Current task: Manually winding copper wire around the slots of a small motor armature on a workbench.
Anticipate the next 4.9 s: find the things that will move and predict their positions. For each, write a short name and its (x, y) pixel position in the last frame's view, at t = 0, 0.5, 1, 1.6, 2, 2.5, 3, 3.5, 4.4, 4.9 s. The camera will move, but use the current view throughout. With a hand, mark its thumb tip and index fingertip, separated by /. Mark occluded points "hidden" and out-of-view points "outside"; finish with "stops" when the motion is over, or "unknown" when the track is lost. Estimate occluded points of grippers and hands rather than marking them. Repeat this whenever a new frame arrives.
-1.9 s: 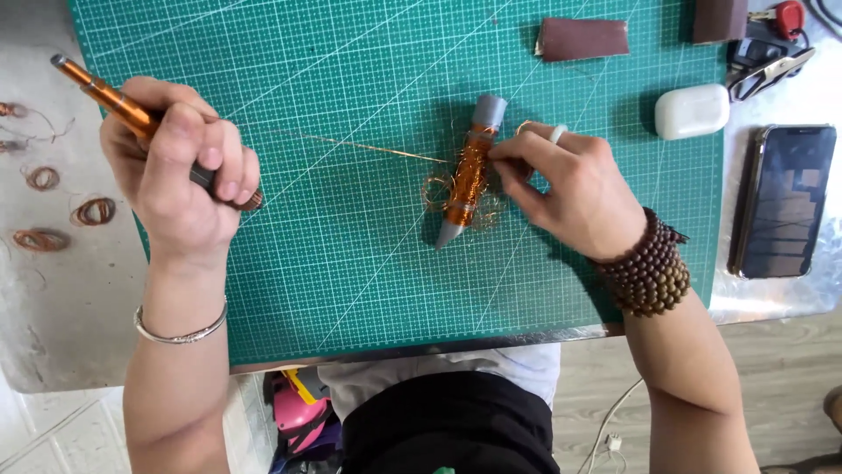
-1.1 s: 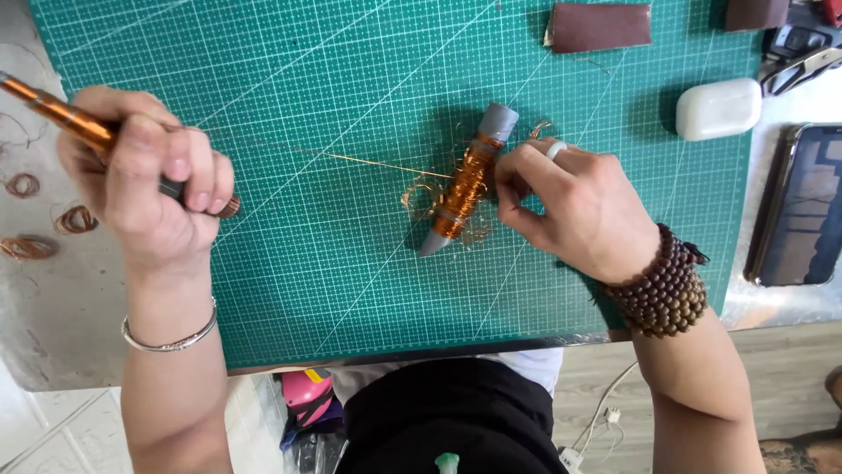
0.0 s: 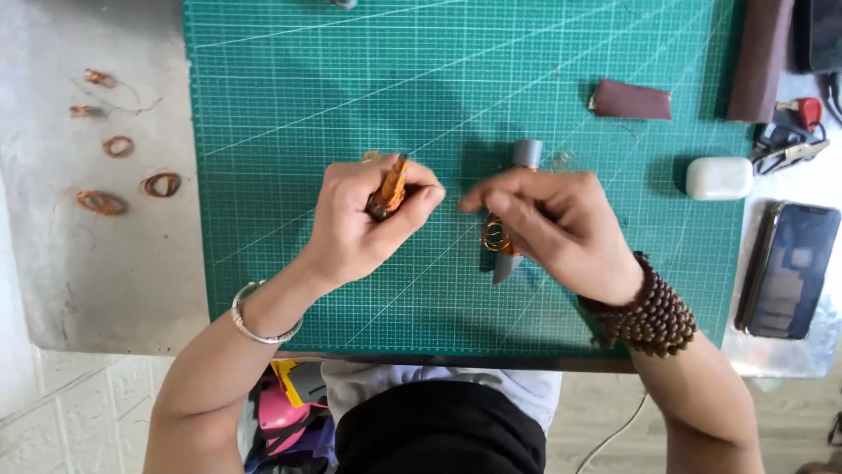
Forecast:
small motor armature with orange shaft: (387, 195) (413, 200) (437, 199) (467, 213) (476, 234) (486, 239) (487, 263) (472, 259) (470, 242) (471, 253)
gray tube spool of copper wire: (516, 211) (516, 211) (516, 211) (607, 195) (587, 194) (599, 201) (581, 208) (582, 199) stops
left hand: (434, 187)/(434, 209) (404, 194)/(459, 166) (436, 203)/(477, 142) (474, 234)/(498, 169) (481, 273)/(506, 185) (484, 270)/(517, 212) (490, 287)/(514, 214) (482, 280)/(501, 218) (459, 259)/(493, 210) (467, 273)/(492, 220)
right hand: (494, 198)/(463, 210) (521, 219)/(493, 220) (541, 210)/(529, 206) (623, 160)/(597, 162) (621, 128)/(608, 126) (610, 126)/(596, 122) (570, 125)/(563, 130) (506, 229)/(490, 213) (497, 231)/(517, 242) (504, 220)/(504, 214)

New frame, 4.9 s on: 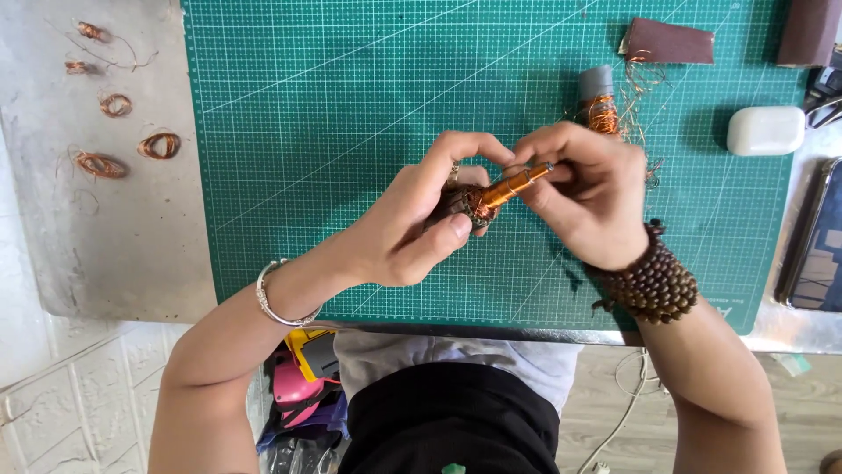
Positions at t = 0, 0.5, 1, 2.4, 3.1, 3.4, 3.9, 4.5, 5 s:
small motor armature with orange shaft: (479, 200) (462, 159) (475, 149) (433, 142) (431, 141) (440, 145) (424, 137) (394, 124) (382, 115)
gray tube spool of copper wire: (603, 126) (603, 126) (603, 126) (573, 161) (561, 173) (561, 173) (549, 181) (525, 211) (524, 209)
left hand: (473, 219)/(503, 165) (463, 159)/(502, 140) (466, 157)/(503, 110) (446, 137)/(470, 103) (449, 149)/(469, 104) (450, 152)/(479, 92) (435, 136)/(454, 86) (394, 112)/(405, 77) (381, 103)/(392, 68)
right hand: (517, 171)/(517, 166) (513, 172)/(517, 177) (502, 183)/(495, 177) (477, 203)/(462, 194) (482, 210)/(458, 200) (462, 223)/(461, 205) (476, 205)/(459, 190) (470, 212)/(449, 196) (469, 217)/(449, 196)

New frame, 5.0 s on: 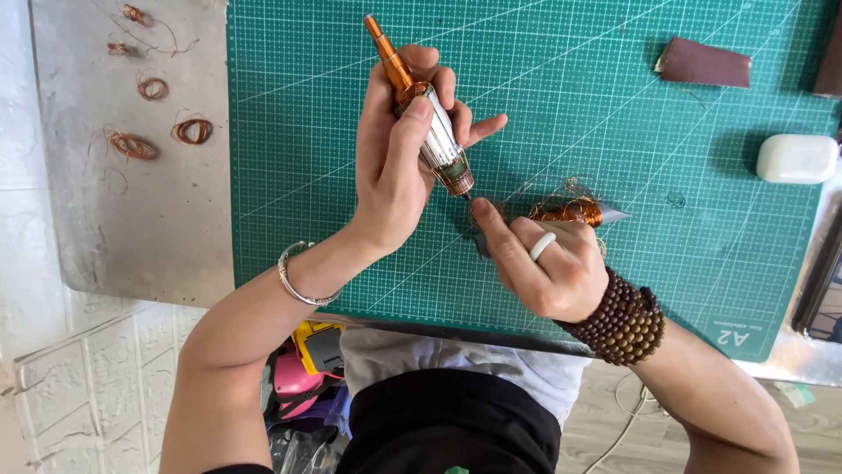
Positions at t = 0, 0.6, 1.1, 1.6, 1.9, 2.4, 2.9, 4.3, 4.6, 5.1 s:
small motor armature with orange shaft: (426, 116) (422, 114) (414, 114) (466, 150) (466, 162) (496, 176) (510, 186) (552, 183) (569, 200) (558, 206)
gray tube spool of copper wire: (555, 219) (554, 220) (512, 258) (525, 276) (604, 230) (598, 218) (586, 214) (649, 213) (590, 271) (587, 247)
left hand: (427, 104)/(441, 70) (417, 97)/(432, 65) (402, 93)/(418, 70) (459, 118)/(484, 98) (472, 139)/(503, 103) (510, 157)/(549, 108) (528, 161)/(524, 177) (545, 178)/(570, 111) (547, 207)/(597, 154) (533, 211)/(587, 167)
right hand: (497, 223)/(479, 200) (487, 217)/(474, 201) (477, 216)/(460, 225) (500, 219)/(486, 231) (527, 230)/(517, 228) (522, 256)/(513, 257) (525, 249)/(519, 253) (514, 256)/(537, 248) (524, 245)/(545, 253) (528, 230)/(554, 238)

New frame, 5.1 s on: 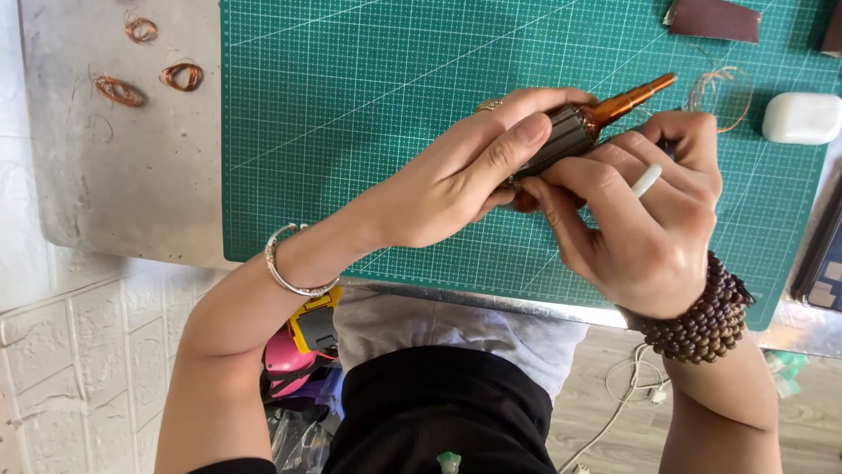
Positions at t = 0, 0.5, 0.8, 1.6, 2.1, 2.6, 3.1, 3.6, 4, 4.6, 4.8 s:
small motor armature with orange shaft: (563, 134) (545, 140) (538, 142) (518, 158) (507, 160) (502, 164) (494, 172) (497, 165) (496, 178) (484, 174) (483, 180)
gray tube spool of copper wire: (592, 178) (587, 176) (589, 172) (554, 130) (554, 126) (553, 135) (509, 157) (515, 170) stops
left hand: (539, 127)/(593, 101) (509, 183)/(575, 106) (530, 182)/(571, 104) (515, 183)/(541, 142) (509, 184)/(525, 151) (521, 178)/(515, 152) (507, 184)/(505, 169) (519, 177)/(505, 184) (518, 189)/(514, 190) (501, 182)/(501, 186) (499, 187)/(501, 180)
right hand: (530, 166)/(557, 175) (534, 158)/(554, 172) (541, 152)/(551, 170) (565, 146)/(571, 157) (583, 148)/(581, 155) (567, 167)/(573, 180) (542, 186)/(552, 153) (533, 194)/(555, 159) (535, 184)/(528, 179) (554, 180)/(561, 183) (551, 200)/(589, 127)

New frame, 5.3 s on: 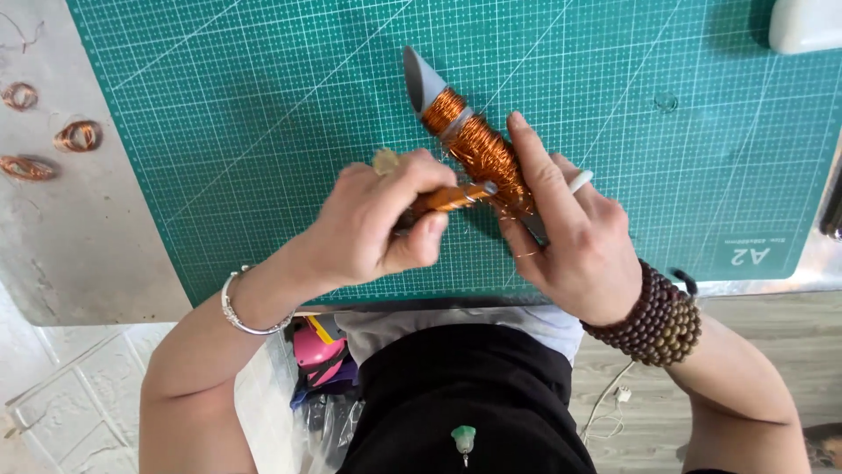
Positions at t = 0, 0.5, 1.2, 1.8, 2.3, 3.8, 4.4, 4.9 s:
small motor armature with orange shaft: (424, 205) (434, 215) (435, 214) (393, 199) (392, 195) (411, 209) (428, 213) (419, 192)
gray tube spool of copper wire: (479, 147) (498, 147) (551, 127) (819, 61) (622, 60) stops
left hand: (446, 216)/(448, 198) (454, 225)/(459, 215) (458, 224)/(462, 218) (403, 210)/(410, 218) (402, 207)/(415, 212) (423, 235)/(458, 186) (432, 242)/(462, 177) (422, 222)/(448, 157)
right hand: (505, 205)/(521, 129) (512, 207)/(537, 128) (551, 185)/(596, 104) (799, 118)/(784, 147) (672, 143)/(673, 112) (464, 212)/(433, 211) (443, 222)/(497, 235) (465, 241)/(497, 275)

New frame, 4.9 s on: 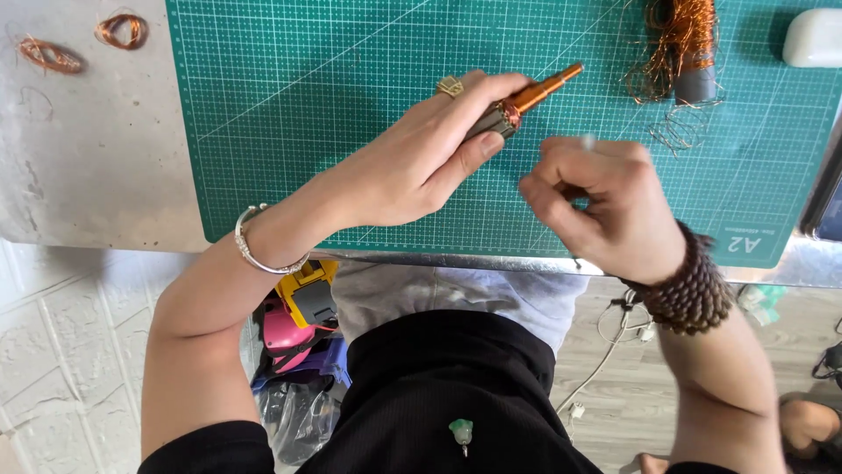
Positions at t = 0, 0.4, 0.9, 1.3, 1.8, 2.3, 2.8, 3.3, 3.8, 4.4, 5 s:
small motor armature with orange shaft: (500, 117) (504, 118) (505, 109) (495, 116) (475, 112) (453, 83) (410, 52) (414, 73) (443, 68) (420, 121) (500, 234)
left hand: (503, 142)/(530, 90) (508, 143)/(537, 92) (505, 137)/(540, 80) (497, 133)/(540, 85) (488, 115)/(512, 77) (476, 72)/(487, 31) (410, 7)/(414, 3) (421, 32)/outside (423, 79)/outside (416, 145)/(456, 25) (510, 262)/(536, 182)
right hand: (526, 178)/(551, 213) (539, 115)/(538, 113) (523, 189)/(500, 212) (534, 191)/(499, 190) (500, 154)/(517, 192) (480, 197)/(502, 207) (486, 216)/(487, 255) (500, 222)/(501, 258) (510, 261)/(514, 292) (658, 291)/(633, 326) outside

